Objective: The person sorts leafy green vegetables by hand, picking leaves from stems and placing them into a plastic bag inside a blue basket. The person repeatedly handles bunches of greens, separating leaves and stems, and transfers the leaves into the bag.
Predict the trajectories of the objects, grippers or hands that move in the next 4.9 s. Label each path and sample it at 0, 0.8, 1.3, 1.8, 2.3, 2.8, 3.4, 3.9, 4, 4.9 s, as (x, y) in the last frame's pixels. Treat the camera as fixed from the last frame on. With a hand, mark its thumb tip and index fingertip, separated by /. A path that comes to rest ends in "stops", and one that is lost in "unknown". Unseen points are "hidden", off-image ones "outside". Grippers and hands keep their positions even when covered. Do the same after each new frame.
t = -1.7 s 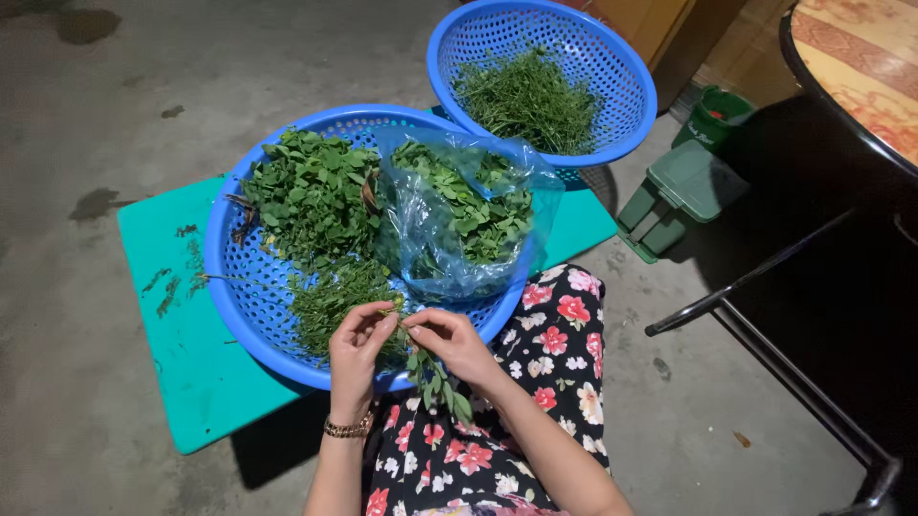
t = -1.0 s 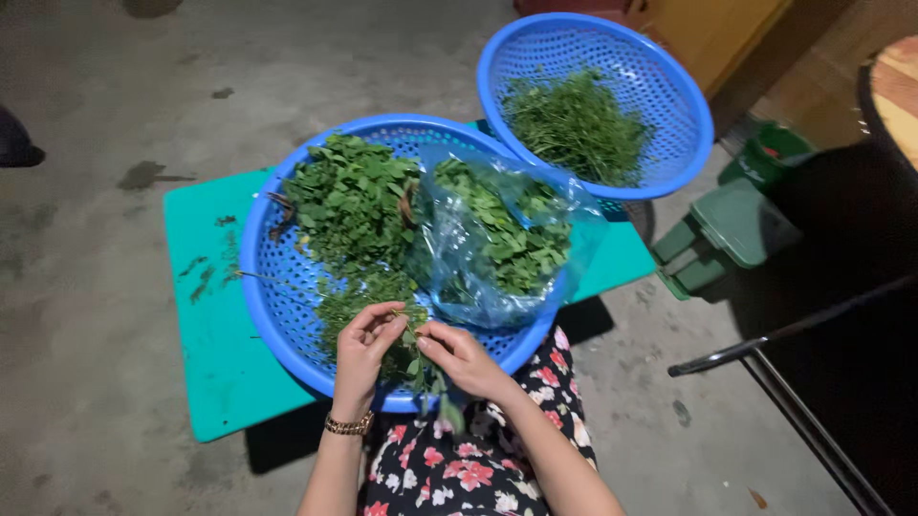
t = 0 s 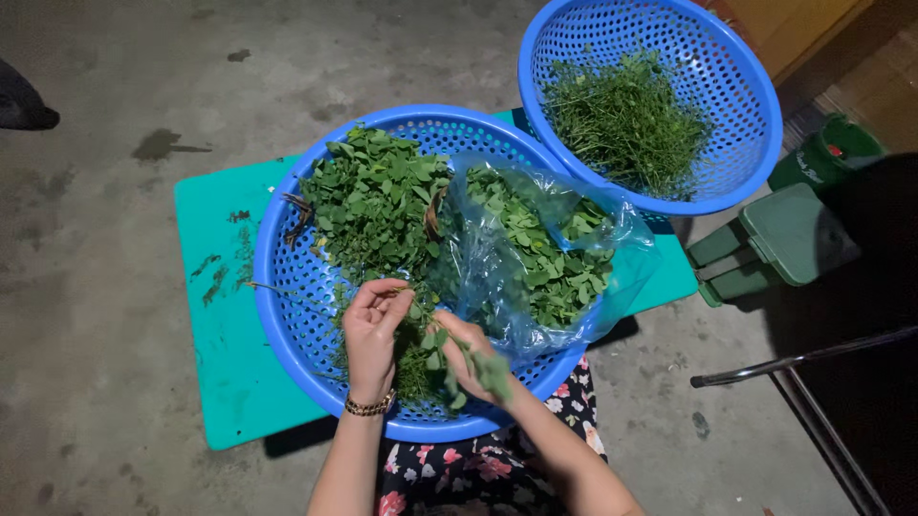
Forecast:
leafy green sprig: (456, 350) (437, 278) (468, 287) (463, 297) (445, 296) (457, 290) (379, 296) hidden hidden hidden
left hand: (406, 293)/(401, 283) (379, 271)/(374, 261) (422, 274)/(415, 264) (440, 285)/(436, 279) (383, 262)/(379, 257) (425, 277)/(420, 271) (350, 289)/(342, 278) (352, 270)/(348, 263) (354, 246)/(349, 243) (341, 247)/(338, 243)
right hand: (435, 333)/(432, 330) (536, 260)/(550, 223) (520, 259)/(514, 251) (460, 288)/(463, 282) (542, 267)/(549, 250) (477, 304)/(475, 297) (575, 266)/(569, 269) (561, 272)/(562, 258) (558, 272)/(561, 265) (564, 275)/(566, 265)

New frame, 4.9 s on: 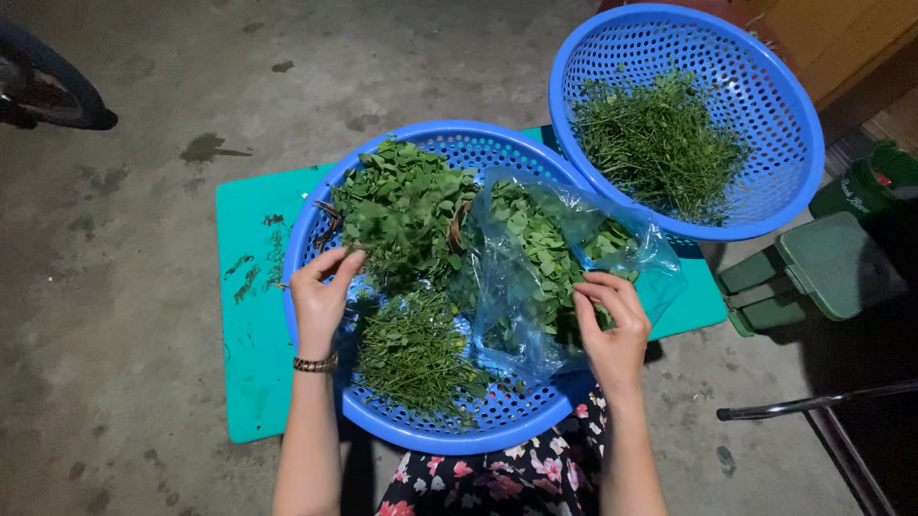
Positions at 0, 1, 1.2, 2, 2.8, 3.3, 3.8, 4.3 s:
leafy green sprig: (390, 232) (447, 303) (447, 310) (419, 294) (420, 326) hidden hidden hidden
left hand: (360, 258)/(358, 254) (428, 290)/(430, 278) (427, 281)/(430, 278) (392, 273)/(396, 267) (414, 323)/(406, 315) (398, 255)/(390, 251) (386, 251)/(385, 248) (385, 278)/(386, 269)
right hand: (577, 294)/(579, 284) (443, 306)/(449, 298) (442, 311)/(452, 308) (564, 275)/(567, 270) (594, 225)/(593, 208) (555, 263)/(558, 251) (548, 283)/(552, 275) (552, 291)/(558, 278)

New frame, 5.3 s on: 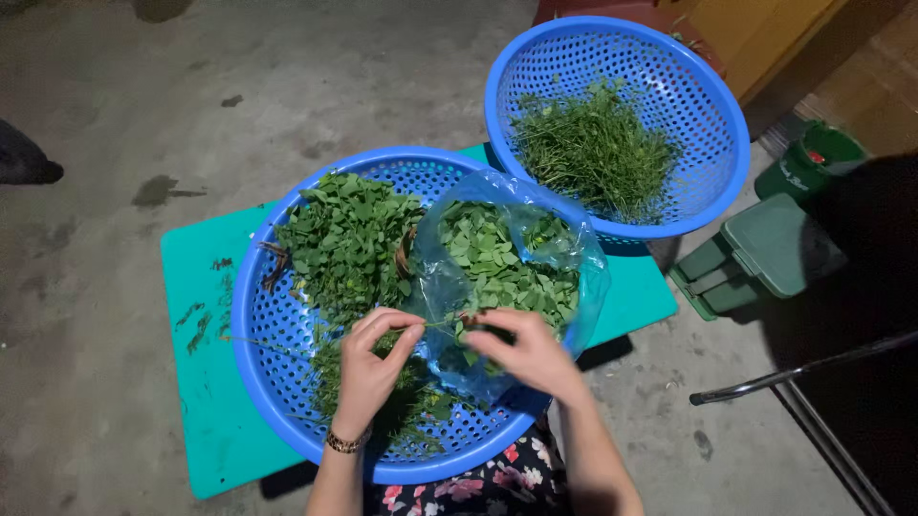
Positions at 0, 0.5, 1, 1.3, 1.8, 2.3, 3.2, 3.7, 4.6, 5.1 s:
leafy green sprig: (456, 318) (436, 343) (446, 328) (414, 285) (461, 288) (474, 284) (385, 366) hidden hidden hidden
leafy green sprig: hidden hidden hidden hidden hidden hidden hidden (368, 273) (363, 245) (408, 283)
left hand: (419, 329)/(417, 325) (400, 322)/(406, 314) (411, 311)/(419, 307) (364, 265)/(372, 265) (423, 276)/(428, 273) (447, 256)/(452, 255) (380, 362)/(361, 353) (352, 283)/(341, 283) (338, 268)/(325, 259) (378, 307)/(377, 299)
right hand: (474, 336)/(468, 316) (414, 339)/(417, 347) (432, 332)/(432, 359) (474, 341)/(471, 364) (513, 287)/(510, 266) (482, 301)/(491, 301) (521, 280)/(523, 274) (526, 289)/(528, 274) (523, 296)/(523, 286) (430, 328)/(428, 280)

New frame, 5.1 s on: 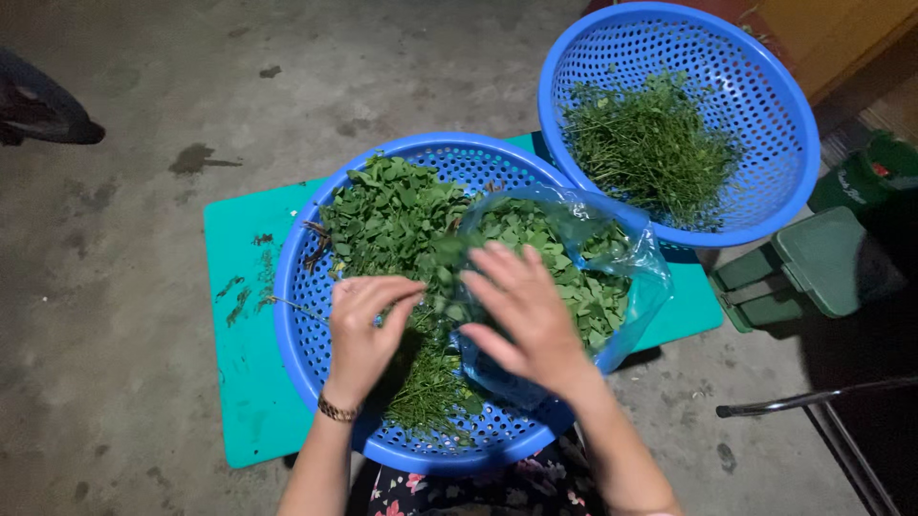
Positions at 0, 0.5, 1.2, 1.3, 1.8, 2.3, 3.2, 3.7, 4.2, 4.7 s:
leafy green sprig: (449, 277) (466, 320) (413, 364) (413, 377) hidden hidden hidden hidden hidden hidden
leafy green sprig: hidden hidden hidden hidden (401, 277) (408, 266) (414, 354) hidden hidden hidden
leafy green sprig: hidden hidden hidden hidden hidden hidden hidden hidden (391, 240) (403, 225)
left hand: (417, 299)/(416, 291) (443, 334)/(450, 324) (386, 371)/(385, 364) (389, 386)/(388, 378) (379, 288)/(376, 282) (374, 271)/(372, 268) (394, 351)/(395, 352) (363, 301)/(353, 280) (362, 259)/(355, 262) (366, 256)/(366, 247)
right hand: (472, 326)/(474, 276) (481, 330)/(483, 321) (561, 279)/(574, 256) (551, 284)/(562, 247) (570, 265)/(562, 234) (553, 288)/(548, 274) (506, 346)/(506, 338) (554, 288)/(553, 277) (556, 297)/(558, 286) (551, 298)/(557, 294)

